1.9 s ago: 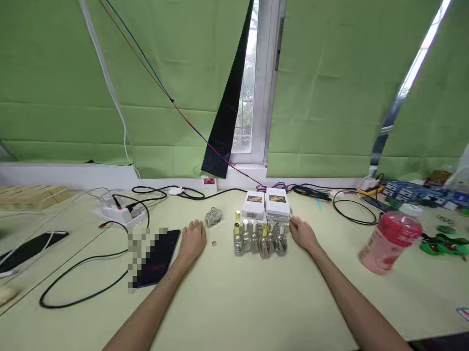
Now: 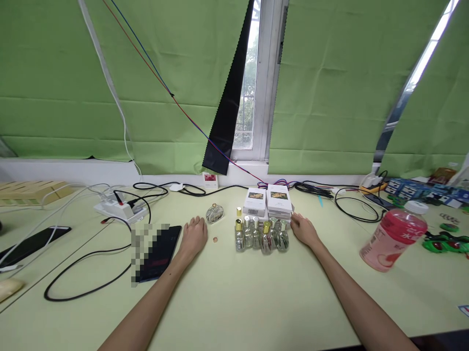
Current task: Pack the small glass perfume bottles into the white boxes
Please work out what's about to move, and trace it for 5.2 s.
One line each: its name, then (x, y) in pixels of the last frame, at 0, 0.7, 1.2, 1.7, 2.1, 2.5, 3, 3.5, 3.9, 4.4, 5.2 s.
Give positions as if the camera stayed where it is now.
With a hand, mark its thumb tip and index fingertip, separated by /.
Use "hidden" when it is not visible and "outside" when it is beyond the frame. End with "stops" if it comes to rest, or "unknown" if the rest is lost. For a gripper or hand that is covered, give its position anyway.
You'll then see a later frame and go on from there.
clear glass perfume bottle: (215, 214) (214, 213) (211, 218) (209, 222) (210, 222) (213, 225) (216, 231) (219, 236) stops
small gold spray nozzle: (215, 239) (215, 239) hidden hidden hidden hidden hidden (223, 223) hidden hidden hidden
glass perfume bottle with gold cap: (240, 239) (240, 239) (240, 239) (240, 239) (240, 240) (245, 239) (249, 238) stops
left hand: (204, 225)/(206, 227) (215, 218)/(208, 207) (210, 222)/(209, 215) (210, 225)/(208, 222) (213, 225)/(211, 221) (216, 228)/(214, 226) (218, 236)/(217, 233) (224, 242)/(225, 230) (221, 244)/(226, 232) (223, 243)/(225, 238) (222, 245)/(227, 238)
right hand: (292, 222)/(287, 215) (309, 197)/(305, 192) (222, 248)/(208, 231) (225, 250)/(209, 239) (231, 252)/(216, 239) (236, 247)/(223, 238) (227, 230)/(217, 232) (228, 226)/(217, 219) (227, 229)/(213, 220) (225, 225)/(217, 222) (225, 227)/(218, 226)

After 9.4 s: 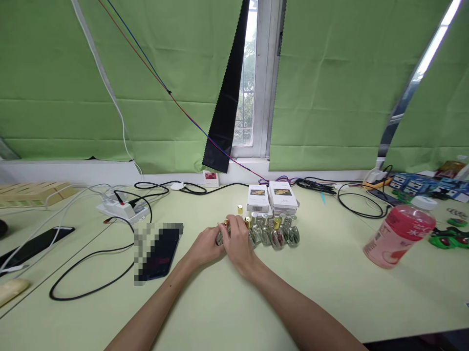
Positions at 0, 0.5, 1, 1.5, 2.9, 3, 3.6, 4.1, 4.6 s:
left hand: (224, 241)/(224, 239) (224, 240)/(228, 234) (224, 241)/(228, 233) (224, 241)/(229, 230) (225, 241)/(230, 231) (224, 241)/(230, 231) (223, 242)/(229, 231) (223, 241)/(229, 233) (223, 241)/(225, 241)

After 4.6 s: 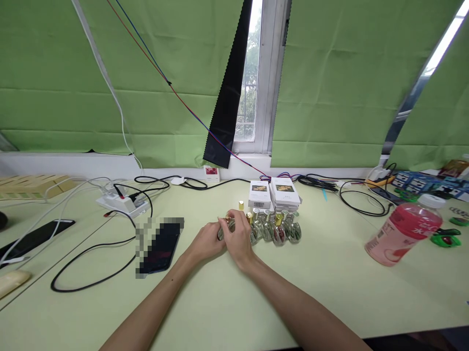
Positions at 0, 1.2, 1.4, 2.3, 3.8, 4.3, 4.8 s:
gold bottle cap: (241, 205) (241, 205) (241, 205) (241, 205) (241, 205) (241, 205) (232, 202)
left hand: (223, 237)/(225, 236) (223, 237)/(229, 230) stops
right hand: (224, 218)/(225, 216) (226, 217)/(225, 226) (227, 217)/(226, 226) (226, 217)/(226, 215) (224, 206)/(217, 205) (235, 195)/(231, 196) unknown

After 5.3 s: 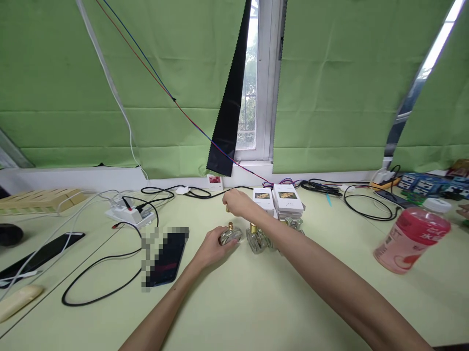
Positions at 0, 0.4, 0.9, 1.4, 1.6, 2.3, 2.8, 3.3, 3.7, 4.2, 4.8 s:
gold bottle cap: (227, 209) (229, 212) (230, 219) (232, 224) (232, 224) (232, 221) (230, 223) stops
right hand: (233, 207)/(228, 209) (230, 208)/(226, 212) (232, 215)/(229, 218) (233, 220)/(230, 223) (233, 222)/(230, 225) (224, 223)/(233, 221) (231, 226)/(225, 224) (231, 226)/(231, 226) (227, 225)/(233, 226) (231, 228)/(225, 225) (229, 227)/(232, 227)

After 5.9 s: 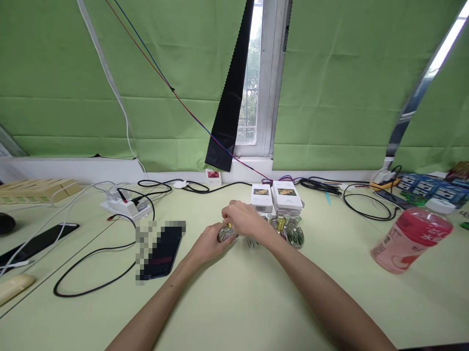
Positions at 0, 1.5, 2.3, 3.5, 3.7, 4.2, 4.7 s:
clear glass perfume bottle: (225, 233) (231, 231) (239, 233) (224, 231) (220, 227) (216, 214) (215, 209)
gold bottle cap: (228, 224) (232, 219) (238, 221) (221, 214) (217, 211) (219, 199) (220, 193)
glass perfume bottle with gold cap: (251, 243) (251, 243) (253, 236) (228, 233) (224, 228) (222, 216) (222, 210)
glass perfume bottle with silver cap: hidden (262, 233) (261, 233) (237, 232) (233, 229) (229, 219) (225, 213)
glass perfume bottle with silver cap: hidden (271, 236) (270, 235) (244, 234) (239, 232) (233, 223) (228, 218)
reddish glass perfume bottle with gold cap: (281, 231) (281, 231) (284, 240) (253, 241) (246, 241) (235, 230) (230, 224)
dark-tinted glass perfume bottle with silver cap: (296, 235) (296, 235) (295, 236) (269, 243) (261, 245) (245, 235) (235, 228)
left hand: (235, 236)/(230, 235) (239, 233)/(232, 224) (247, 239)/(237, 223) (223, 218)/(226, 224) (219, 216)/(222, 219) (218, 211)/(214, 209) (220, 206)/(217, 200)
right hand: (230, 218)/(227, 223) (279, 217)/(284, 219) (296, 240)/(306, 242) (271, 253)/(286, 261) (261, 253)/(276, 264) (239, 243)/(251, 261) (228, 237)/(232, 251)

